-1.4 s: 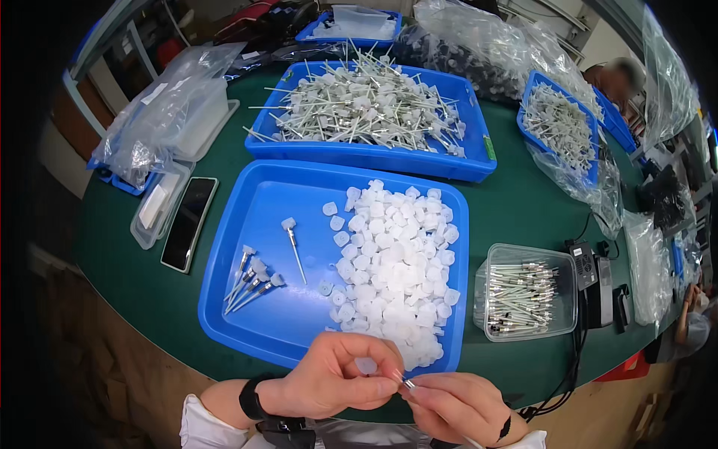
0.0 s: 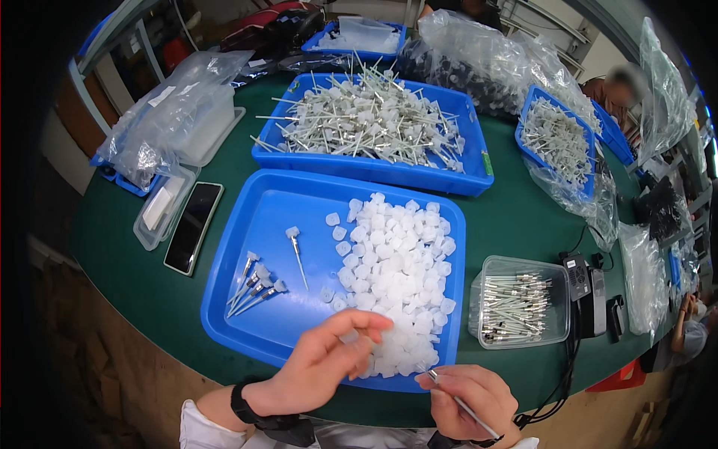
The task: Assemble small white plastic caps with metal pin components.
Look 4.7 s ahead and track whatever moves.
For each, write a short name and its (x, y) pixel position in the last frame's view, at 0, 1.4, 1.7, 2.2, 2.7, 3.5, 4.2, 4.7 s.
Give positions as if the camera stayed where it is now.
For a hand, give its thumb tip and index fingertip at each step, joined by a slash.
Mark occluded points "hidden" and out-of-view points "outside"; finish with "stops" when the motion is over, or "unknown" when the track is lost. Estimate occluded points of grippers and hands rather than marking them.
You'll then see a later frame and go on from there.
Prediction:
metal pin with pale stem: (463, 405) (443, 403) (438, 409) (432, 414) (432, 414) (429, 414) (427, 415) (426, 363)
small white plastic cap: hidden (386, 371) (385, 371) (383, 374) (381, 373) (384, 375) (384, 373) (382, 353)
left hand: (368, 350)/(387, 335) (378, 376)/(398, 355) (376, 380)/(392, 354) (374, 383)/(385, 358) (375, 381)/(380, 357) (377, 380)/(386, 361) (374, 377)/(386, 360) (378, 361)/(385, 336)
right hand: (425, 392)/(434, 378) (407, 394)/(416, 378) (408, 394)/(414, 379) (395, 397)/(409, 382) (405, 393)/(421, 388) (400, 392)/(407, 383) (396, 390)/(407, 380) (414, 392)/(441, 338)

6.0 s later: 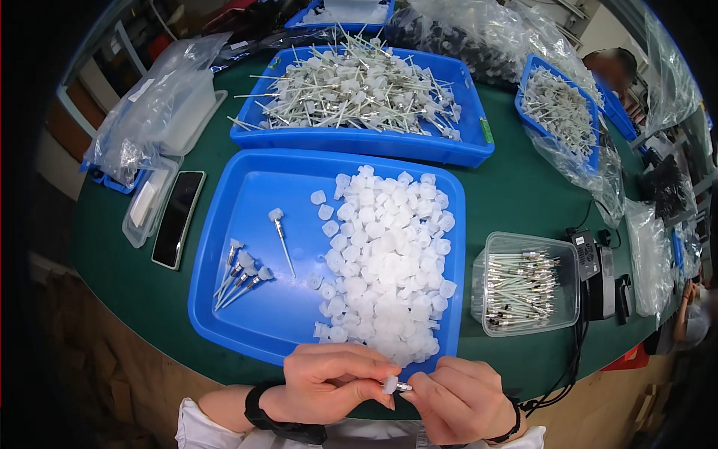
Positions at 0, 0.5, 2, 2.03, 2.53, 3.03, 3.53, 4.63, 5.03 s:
pin with white cap fitted: (283, 240) (283, 240) (283, 240) (283, 240) (259, 253) (253, 246) (248, 240) stops
small white plastic cap: (317, 196) (317, 196) (317, 196) (317, 196) (317, 196) (295, 185) (318, 331) (367, 373) (373, 374)
metal pin with pale stem: hidden hidden hidden hidden hidden hidden hidden (470, 371) (458, 402)
left hand: (387, 387)/(390, 368) (389, 392)/(398, 364) (253, 258)/(252, 236) (258, 256)/(257, 232) (262, 238)/(268, 224) (290, 200)/(301, 188) (311, 334)/(320, 309) (351, 375)/(386, 348) (364, 378)/(389, 353)
right hand: (418, 390)/(418, 378) (416, 385)/(416, 378) (518, 360)/(510, 360) (520, 357)/(514, 357) (555, 339)/(554, 341) (518, 313)/(521, 307) (517, 284)/(519, 277) (451, 378)/(438, 364) (433, 402)/(430, 388)

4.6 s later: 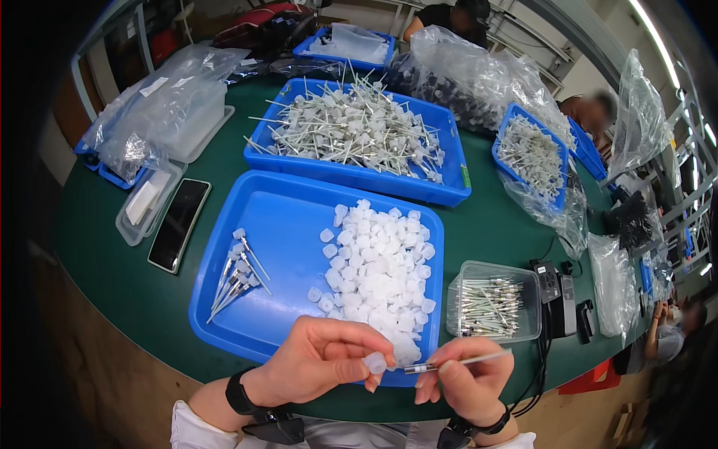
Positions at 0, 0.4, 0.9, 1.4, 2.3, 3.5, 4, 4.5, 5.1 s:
metal pin with pale stem: (454, 361) (447, 387) (447, 387) (438, 398) (429, 401) stops
right hand: (440, 368)/(429, 357) (427, 389)/(423, 376) (425, 388)/(418, 379) (416, 392)/(424, 381) (412, 391)/(420, 382) (404, 383)/(416, 374) stops

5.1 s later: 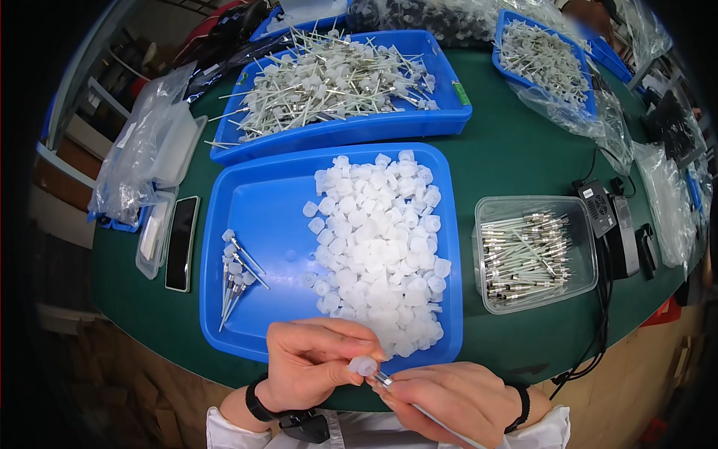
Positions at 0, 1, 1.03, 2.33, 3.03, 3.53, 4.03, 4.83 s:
small white plastic cap: (362, 366) (380, 347) (380, 345) (376, 360) hidden hidden hidden hidden
metal pin with pale stem: (426, 413) (435, 363) (435, 362) (341, 351) hidden hidden hidden hidden
small white plastic cap: (310, 281) (310, 281) (310, 281) (310, 281) (310, 281) (315, 270) (338, 333) (365, 327)
left hand: (361, 375)/(363, 344) (375, 357)/(380, 325) (376, 356)/(380, 324) (382, 366)/(380, 347) (300, 334)/(291, 329) (311, 295)/(313, 279) (334, 341)/(335, 307) (359, 334)/(370, 309)
right hand: (394, 385)/(407, 382) (406, 358)/(409, 338) (408, 356)/(410, 339) (393, 384)/(417, 337) (431, 366)/(422, 364) (547, 306)/(554, 299) (505, 272)/(503, 265) (514, 241)/(508, 225)

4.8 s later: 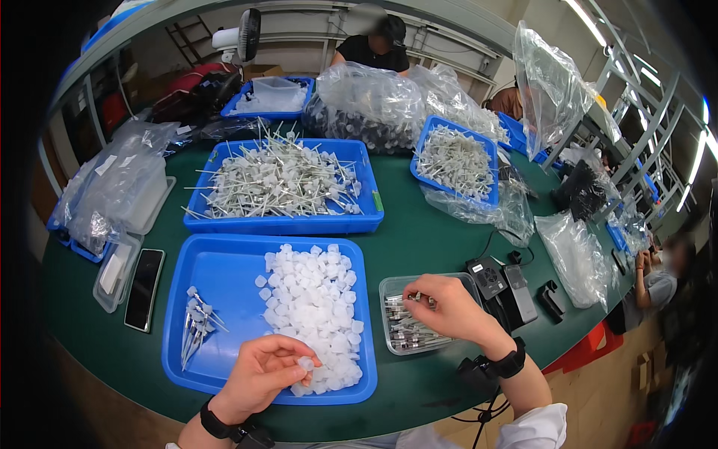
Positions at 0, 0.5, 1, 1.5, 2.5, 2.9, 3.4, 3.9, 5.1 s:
small white plastic cap: (305, 364) (305, 369) (306, 369) (311, 377) stops
metal pin with pale stem: (422, 299) (392, 366) (402, 404) (379, 404) (365, 413) (358, 415) (353, 415) (348, 406) (352, 413)
left hand: (301, 370)/(308, 352) (300, 374)/(311, 354) (298, 375)/(316, 352) (307, 385)/(322, 366) (303, 394)/(317, 373) (300, 392)/(313, 371) (298, 391)/(309, 369) stops
right hand: (412, 306)/(407, 296) (384, 361)/(367, 318) (393, 408)/(376, 416) (344, 406)/(334, 385) (332, 409)/(335, 393) (328, 402)/(332, 388) (325, 399)/(331, 388) (334, 396)/(334, 386) (326, 399)/(325, 387)

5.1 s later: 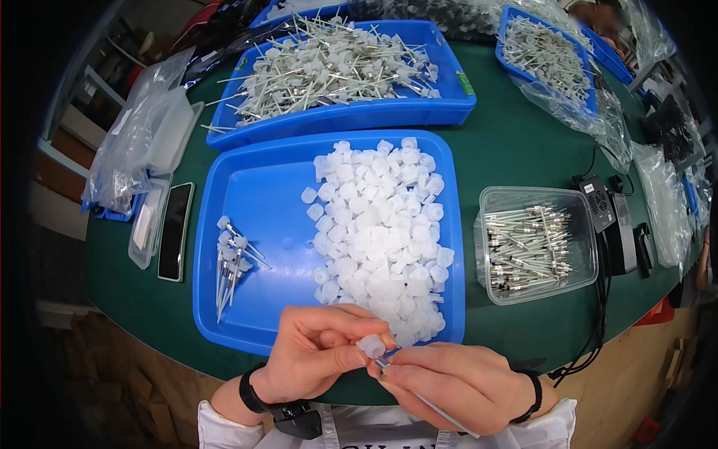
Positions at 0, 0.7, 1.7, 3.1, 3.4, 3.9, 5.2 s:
small white plastic cap: (371, 346) (368, 348) (384, 344) (383, 385) (400, 390) (404, 376) hidden
metal pin with pale stem: (425, 401) (425, 398) (435, 362) (346, 372) (364, 373) (368, 374) hidden
left hand: (359, 358)/(375, 322) (358, 358)/(374, 327) (377, 360)/(387, 334) (383, 380)/(385, 359) (390, 376)/(403, 369) (377, 370)/(395, 362) (307, 289)/(315, 273)
right hand: (391, 374)/(391, 364) (392, 374)/(393, 363) (406, 362)/(417, 346) (420, 379)/(422, 365) (402, 383)/(410, 373) (392, 390)/(412, 364) (547, 260)/(550, 254)

